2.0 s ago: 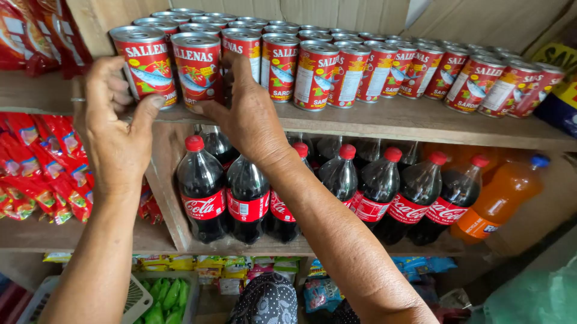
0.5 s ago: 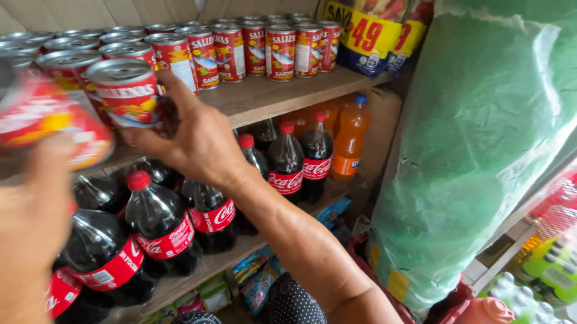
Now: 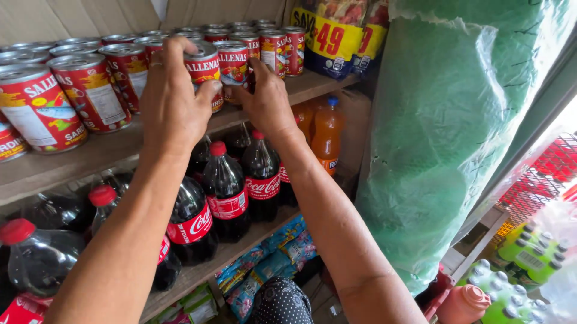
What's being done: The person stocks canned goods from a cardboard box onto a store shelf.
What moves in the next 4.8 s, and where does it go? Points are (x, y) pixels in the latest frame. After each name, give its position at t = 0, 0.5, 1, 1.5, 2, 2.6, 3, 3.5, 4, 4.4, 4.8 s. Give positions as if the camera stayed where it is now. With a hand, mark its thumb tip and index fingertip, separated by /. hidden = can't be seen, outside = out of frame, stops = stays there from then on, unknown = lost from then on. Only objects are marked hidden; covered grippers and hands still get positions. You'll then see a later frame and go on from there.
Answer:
red Sallenas sardine can: (204, 76) (205, 70) (203, 64) (207, 67) (216, 76) stops
left hand: (216, 83)/(186, 49) (209, 86)/(190, 38) (204, 85)/(183, 30) (207, 89)/(186, 35) (262, 132)/(253, 106) outside outside outside outside outside outside
right hand: (229, 88)/(250, 55) (231, 88)/(249, 64) (229, 82)/(249, 67) (234, 83)/(250, 76) (284, 166)/(288, 152) outside outside outside outside outside outside

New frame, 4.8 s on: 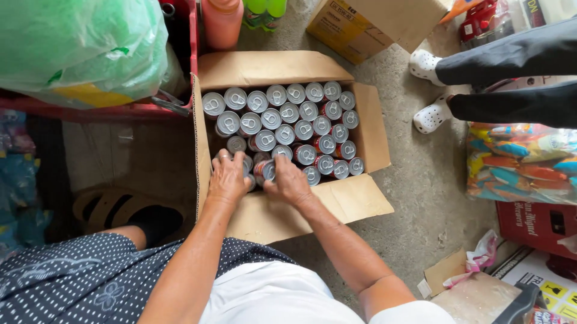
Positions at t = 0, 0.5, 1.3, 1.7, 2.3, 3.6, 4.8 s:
red Sallenas sardine can: (245, 180) (194, 184) hidden hidden hidden hidden hidden
red Sallenas sardine can: (266, 171) (235, 157) hidden hidden hidden hidden hidden
left hand: (246, 179)/(242, 157) (206, 208)/(160, 153) unknown
right hand: (267, 184)/(274, 158) (234, 183)/(241, 129) unknown

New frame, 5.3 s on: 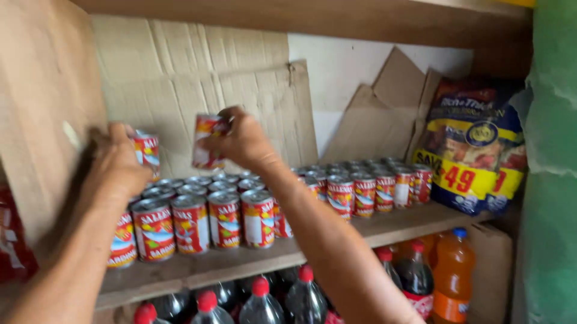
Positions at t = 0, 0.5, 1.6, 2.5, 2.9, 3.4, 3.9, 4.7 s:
red Sallenas sardine can: (144, 155) (144, 161) (136, 160) (130, 156) (108, 153) stops
red Sallenas sardine can: (210, 141) (164, 160) (161, 158) (139, 157) stops
left hand: (150, 168)/(127, 130) (135, 164)/(129, 143) (134, 161)/(133, 131) (128, 160)/(128, 127) (220, 228)/(226, 202) outside outside outside
right hand: (204, 144)/(224, 118) (165, 163)/(184, 138) (166, 170)/(182, 137) (179, 161)/(188, 135) (275, 234)/(278, 196) outside outside outside

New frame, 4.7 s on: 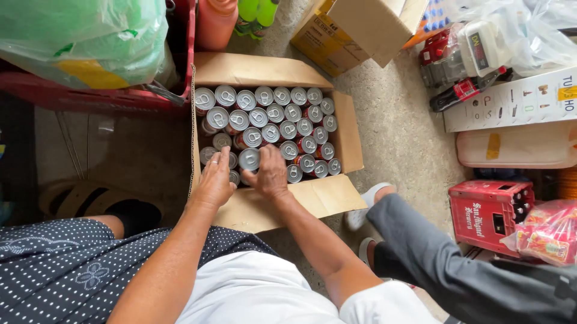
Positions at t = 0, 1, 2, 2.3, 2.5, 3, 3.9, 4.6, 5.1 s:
red Sallenas sardine can: (250, 160) (230, 166) outside hidden hidden hidden hidden hidden hidden
red Sallenas sardine can: hidden (254, 151) (10, 260) hidden hidden hidden hidden hidden hidden
left hand: (235, 185)/(228, 145) (238, 179)/(220, 157) outside unknown
right hand: (247, 170)/(261, 151) (243, 151)/(265, 141) (48, 285)/outside unknown

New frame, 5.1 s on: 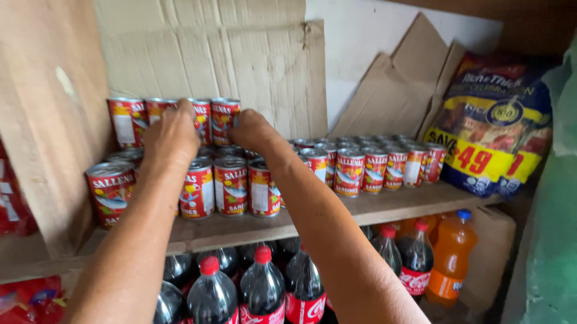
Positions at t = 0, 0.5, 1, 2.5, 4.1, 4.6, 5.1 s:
red Sallenas sardine can: (198, 121) (162, 109) stops
red Sallenas sardine can: (225, 121) (195, 105) stops
red Sallenas sardine can: hidden hidden hidden outside outside (245, 127) (238, 98)
red Sallenas sardine can: hidden hidden hidden hidden hidden (299, 135) (267, 106)
left hand: (184, 125)/(182, 112) (174, 100)/(172, 86) outside outside outside (254, 138)/(243, 98) (245, 100)/(220, 80)
right hand: (226, 134)/(239, 127) (249, 120)/(266, 88) outside outside unknown

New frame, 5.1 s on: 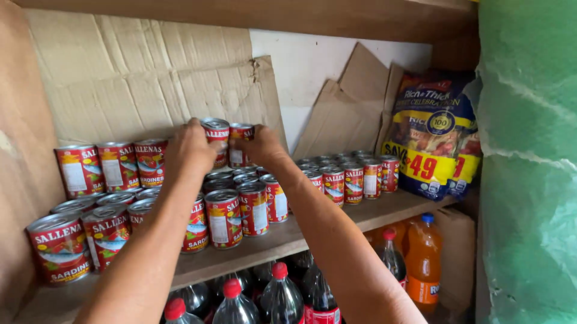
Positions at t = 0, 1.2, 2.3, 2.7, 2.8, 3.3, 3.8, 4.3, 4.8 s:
red Sallenas sardine can: (215, 142) (212, 155) hidden hidden hidden hidden hidden hidden hidden
left hand: (221, 143)/(197, 129) (207, 153)/(200, 137) outside outside outside outside outside outside outside
right hand: (230, 141)/(242, 138) (232, 166)/(246, 148) outside outside outside outside outside outside outside

